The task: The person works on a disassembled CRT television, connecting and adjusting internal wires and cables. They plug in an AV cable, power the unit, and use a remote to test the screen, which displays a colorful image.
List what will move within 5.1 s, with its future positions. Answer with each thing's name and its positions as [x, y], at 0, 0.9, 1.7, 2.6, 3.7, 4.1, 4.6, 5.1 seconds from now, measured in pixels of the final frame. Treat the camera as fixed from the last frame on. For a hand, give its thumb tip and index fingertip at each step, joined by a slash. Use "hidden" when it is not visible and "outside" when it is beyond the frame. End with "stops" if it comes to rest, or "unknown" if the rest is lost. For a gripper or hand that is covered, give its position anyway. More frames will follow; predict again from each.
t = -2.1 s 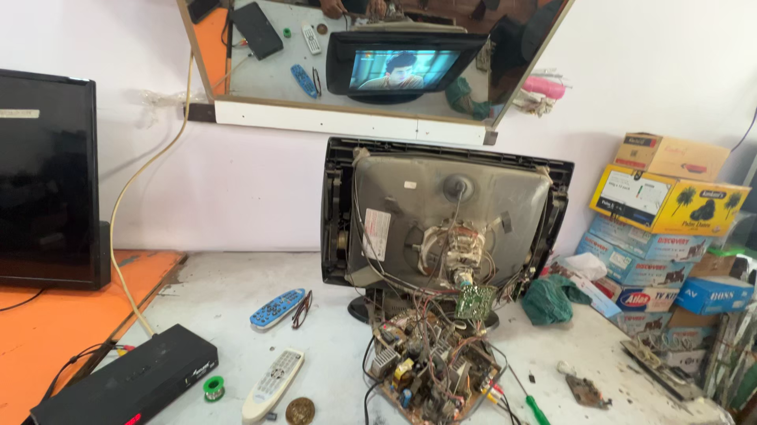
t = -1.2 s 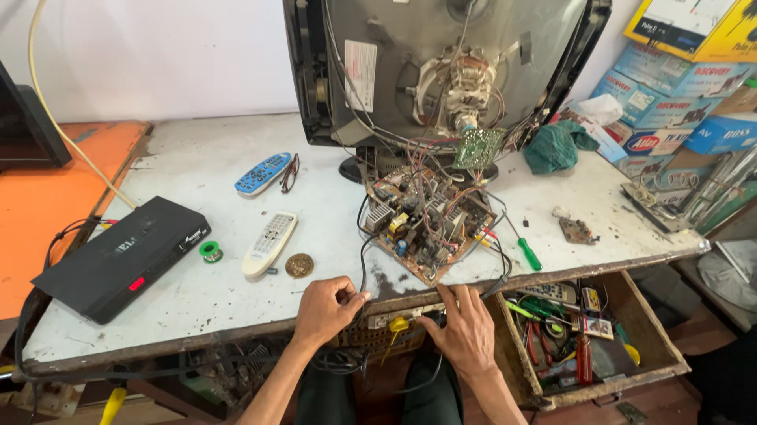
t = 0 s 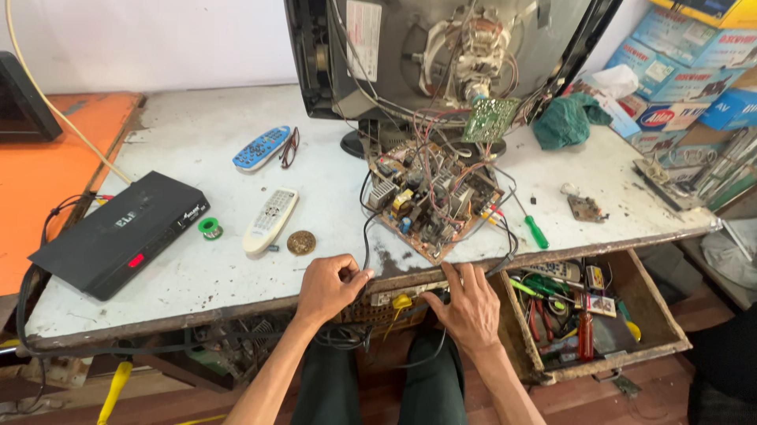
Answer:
black AV cable with red and yellow plugs: [506, 231] [506, 231] [512, 226] [509, 224] [504, 222] [513, 219] [508, 221] [518, 261]
left hand: [371, 273]/[354, 284] [370, 274]/[351, 283] [456, 310]/[448, 307] [479, 253]/[475, 226] [484, 251]/[475, 226] [478, 251]/[474, 227] [475, 254]/[474, 224] [483, 264]/[483, 242]
right hand: [424, 293]/[446, 262] [442, 311]/[434, 311] [513, 221]/[511, 213] [493, 213]/[496, 217] [489, 216]/[495, 226] [488, 221]/[499, 229] [486, 222]/[501, 229] [504, 248]/[518, 246]

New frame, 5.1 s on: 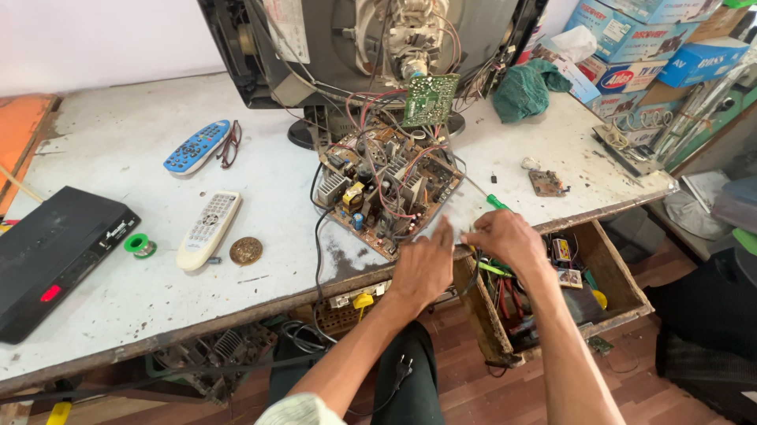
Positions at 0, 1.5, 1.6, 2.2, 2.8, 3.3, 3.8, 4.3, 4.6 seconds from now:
large brown TV circuit board: [387, 192] [386, 190] [385, 190] [386, 193] [380, 205] [401, 219] stops
black power cord with plug: [319, 267] [319, 267] [319, 267] [319, 267] [319, 267] [319, 267] [319, 220] [308, 199] [299, 223]
left hand: [443, 253]/[442, 229] [348, 256]/[340, 236] [352, 254]/[343, 233] [361, 246]/[348, 226] [335, 251]/[322, 221] [352, 259]/[345, 226] [327, 253]/[320, 229] [305, 218]/[309, 212] [300, 152]/[306, 150]
right hand: [465, 233]/[480, 229] [454, 169]/[456, 164] [452, 168]/[454, 163] [448, 169]/[451, 164] [450, 193]/[452, 191] [477, 224]/[479, 221] [479, 227]/[481, 222] [478, 227]/[479, 222] [476, 232]/[479, 228]

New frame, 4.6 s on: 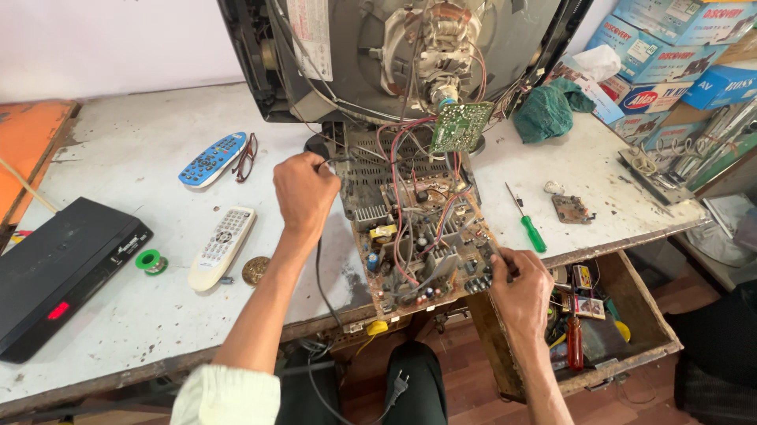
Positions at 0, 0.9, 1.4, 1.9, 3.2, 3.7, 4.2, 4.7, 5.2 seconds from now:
black power cord with plug: [319, 254] [312, 286] [311, 286] [311, 287] [315, 286] stops
grey internal wire with connector: hidden [421, 147] [420, 145] [425, 146] [432, 158] [438, 162] stops
left hand: [319, 172]/[325, 170] [321, 223]/[321, 218] [319, 226]/[320, 218] [320, 227]/[321, 220] [323, 229]/[326, 221] stops
right hand: [498, 259]/[500, 255] [472, 181]/[477, 171] [432, 174]/[420, 159] [432, 156]/[435, 148] [431, 191]/[443, 188] [440, 196]/[444, 189] [435, 191]/[439, 184] stops

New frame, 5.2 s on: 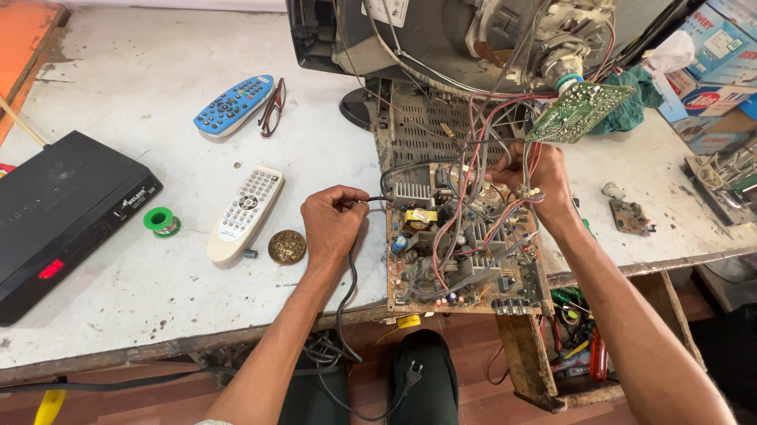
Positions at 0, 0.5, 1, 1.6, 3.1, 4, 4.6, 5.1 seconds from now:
black power cord with plug: [354, 275] [353, 275] [353, 277] [349, 275] [367, 277] [366, 271] [368, 266] [367, 265]
left hand: [362, 207]/[367, 198] [363, 206]/[367, 198] [363, 206]/[367, 199] [360, 205]/[361, 193] [391, 258]/[389, 220] [393, 261]/[388, 223] stops
right hand: [488, 177]/[502, 172] [490, 186]/[499, 179] [490, 194]/[498, 181] [525, 189]/[527, 175] [557, 273]/[549, 260] [555, 273]/[547, 261] [555, 277]/[550, 264] [556, 280]/[551, 264]

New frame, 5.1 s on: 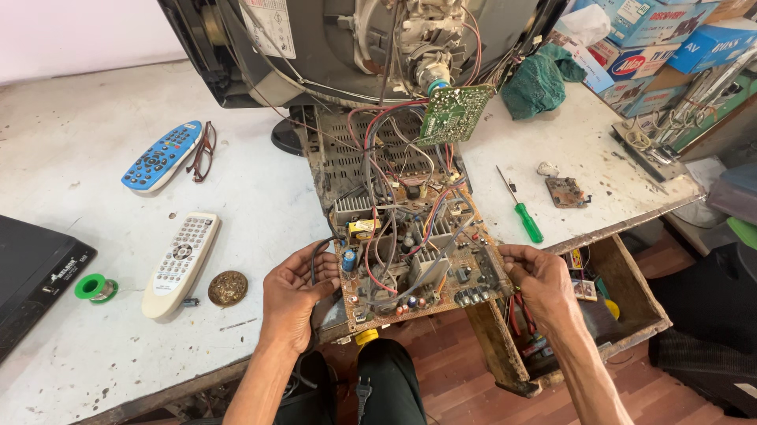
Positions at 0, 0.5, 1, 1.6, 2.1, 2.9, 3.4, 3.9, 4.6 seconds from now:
large brown TV circuit board: [418, 255] [421, 251] [416, 233] [412, 223] stops
left hand: [339, 284]/[328, 245] [341, 280]/[329, 242] [336, 261]/[322, 227] [329, 249]/[319, 217] [331, 243]/[318, 213] [326, 222]/[314, 203] stops
right hand: [505, 267]/[499, 252] [506, 262]/[499, 249] [501, 245]/[496, 232] [495, 238]/[491, 223] [493, 231]/[488, 219] [425, 146]/[414, 134] [413, 143]/[403, 135] [456, 141]/[451, 145] [458, 157]/[450, 113]

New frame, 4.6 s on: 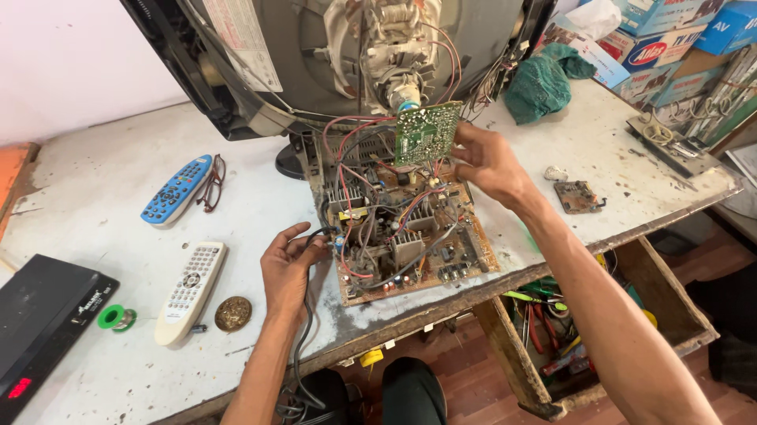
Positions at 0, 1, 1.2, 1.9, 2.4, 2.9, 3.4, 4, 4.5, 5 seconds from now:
black power cord with plug: [310, 314] [304, 309] [306, 309] [313, 311] [315, 313] [317, 311] [322, 311] stops
left hand: [321, 242]/[311, 225] [318, 242]/[308, 224] [320, 241]/[309, 224] [323, 242]/[313, 223] [324, 241]/[315, 224] [325, 242]/[315, 223] [333, 257]/[323, 226] stops
right hand: [453, 171]/[441, 127] [475, 148]/[476, 142] [454, 142]/[453, 137] [408, 186]/[418, 169] [425, 173]/[441, 174] [441, 165]/[442, 156] [428, 172]/[427, 167] [443, 176]/[436, 169] [419, 159]/[410, 150] [427, 161]/[434, 156]

